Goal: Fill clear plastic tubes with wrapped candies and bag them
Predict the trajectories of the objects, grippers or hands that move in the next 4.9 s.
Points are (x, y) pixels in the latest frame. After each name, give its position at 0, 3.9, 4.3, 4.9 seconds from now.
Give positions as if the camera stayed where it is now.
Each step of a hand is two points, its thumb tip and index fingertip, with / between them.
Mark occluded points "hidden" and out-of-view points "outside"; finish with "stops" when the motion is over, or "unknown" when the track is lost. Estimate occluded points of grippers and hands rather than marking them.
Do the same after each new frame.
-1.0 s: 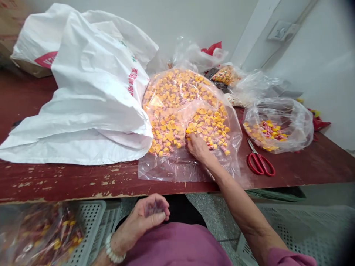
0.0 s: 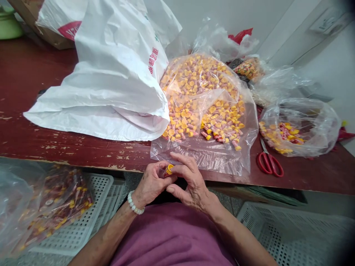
white woven sack with red print: (114, 68) (120, 63) (104, 60) (98, 60)
left hand: (180, 176)/(176, 174) (125, 94)/(125, 94) (119, 122)/(118, 107) (84, 106)/(89, 102)
right hand: (167, 190)/(168, 174) (130, 100)/(130, 89) (133, 119)/(127, 117) (141, 121)/(131, 116)

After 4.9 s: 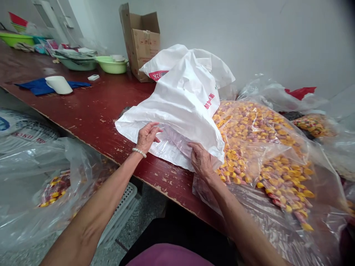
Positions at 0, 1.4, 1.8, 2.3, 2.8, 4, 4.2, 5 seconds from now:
bunch of clear plastic tubes: hidden (154, 245) (162, 239) (173, 197) (182, 163) (168, 169) (168, 170) (172, 175)
left hand: (159, 129)/(160, 126) (154, 254)/(157, 242) (158, 243)/(164, 244) (178, 151)/(180, 149) (185, 171)/(184, 161) (176, 174)/(173, 163) (174, 175)/(173, 164) (183, 181)/(173, 168)
right hand: (194, 152)/(187, 145) (182, 154)/(183, 151) (184, 157)/(178, 156) (196, 176)/(197, 163) (184, 162)/(185, 156) (182, 149)/(179, 144) (182, 155)/(179, 150) (183, 181)/(182, 174)

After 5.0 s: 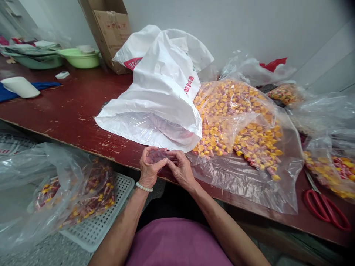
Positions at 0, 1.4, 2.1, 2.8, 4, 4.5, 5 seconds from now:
bunch of clear plastic tubes: (157, 156) (193, 176) (194, 175) (193, 173) (200, 179) (199, 178) (198, 174)
red candy with yellow cap: hidden (213, 166) (203, 175) (202, 174) (211, 182) (208, 179) (206, 175)
left hand: (168, 159)/(158, 150) (201, 183)/(198, 165) (209, 187)/(197, 165) (204, 182)/(196, 162) (211, 189)/(204, 163) (201, 183)/(201, 161) (202, 180)/(200, 159)
right hand: (168, 160)/(167, 154) (217, 169)/(214, 165) (194, 198)/(199, 175) (231, 153)/(235, 150) (213, 189)/(207, 179) (223, 149)/(224, 147) (239, 155)/(236, 153)

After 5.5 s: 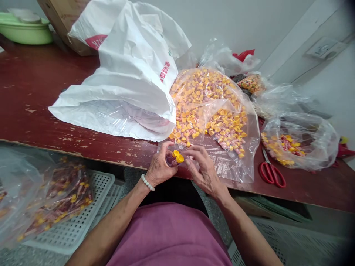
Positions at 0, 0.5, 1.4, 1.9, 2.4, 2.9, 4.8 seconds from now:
bunch of clear plastic tubes: (173, 159) (170, 158) (171, 160) (171, 159) (172, 160) (171, 159) outside
red candy with yellow cap: (179, 160) (174, 158) (172, 163) (174, 159) (175, 161) (175, 162) hidden
red candy with yellow cap: hidden (191, 146) (168, 161) (167, 160) (167, 163) (168, 163) hidden
red candy with yellow cap: hidden hidden hidden (205, 137) (218, 137) (168, 154) hidden
left hand: (177, 164)/(175, 145) (176, 163)/(172, 144) (177, 164)/(172, 145) (175, 165)/(172, 145) (174, 165)/(172, 145) (176, 165)/(172, 144) outside
right hand: (186, 163)/(180, 153) (199, 147)/(198, 143) (167, 167)/(167, 161) (203, 138)/(201, 139) (213, 138)/(214, 133) (181, 155)/(176, 142) (134, 174)/(129, 168)

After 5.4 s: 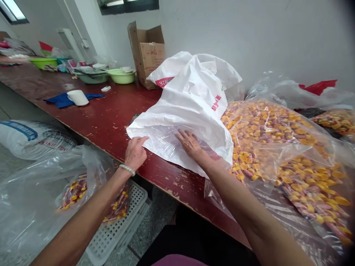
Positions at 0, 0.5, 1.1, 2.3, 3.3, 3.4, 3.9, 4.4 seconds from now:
bunch of clear plastic tubes: hidden hidden hidden (172, 173) (177, 154) (178, 156) (174, 163) (185, 173)
left hand: (143, 148)/(148, 138) (157, 145)/(158, 140) (140, 144)/(137, 145) (172, 182)/(175, 177) (182, 158)/(179, 148) (184, 161)/(180, 149) (181, 168)/(177, 161) (189, 176)/(188, 167)
right hand: (184, 141)/(176, 137) (188, 150)/(177, 145) (188, 149)/(183, 140) (176, 171)/(173, 162) (183, 154)/(184, 151) (181, 156)/(180, 155) (189, 158)/(188, 154) (192, 166)/(189, 164)

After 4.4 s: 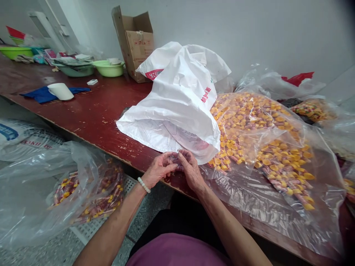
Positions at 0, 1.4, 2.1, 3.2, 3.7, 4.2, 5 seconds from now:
bunch of clear plastic tubes: (175, 161) (155, 157) (165, 164) (181, 167) (181, 167) (193, 175) (219, 194)
red candy with yellow cap: hidden hidden hidden hidden hidden (268, 158) (234, 196)
left hand: (178, 163)/(178, 156) (165, 161)/(160, 153) (173, 172)/(172, 158) (193, 174)/(185, 160) (193, 176)/(185, 161) (207, 185)/(197, 168) (231, 208)/(225, 187)
right hand: (181, 154)/(179, 153) (175, 147)/(177, 143) (174, 161)/(171, 154) (235, 158)/(235, 157) (221, 158)/(219, 154) (273, 159)/(268, 155) (246, 201)/(241, 193)

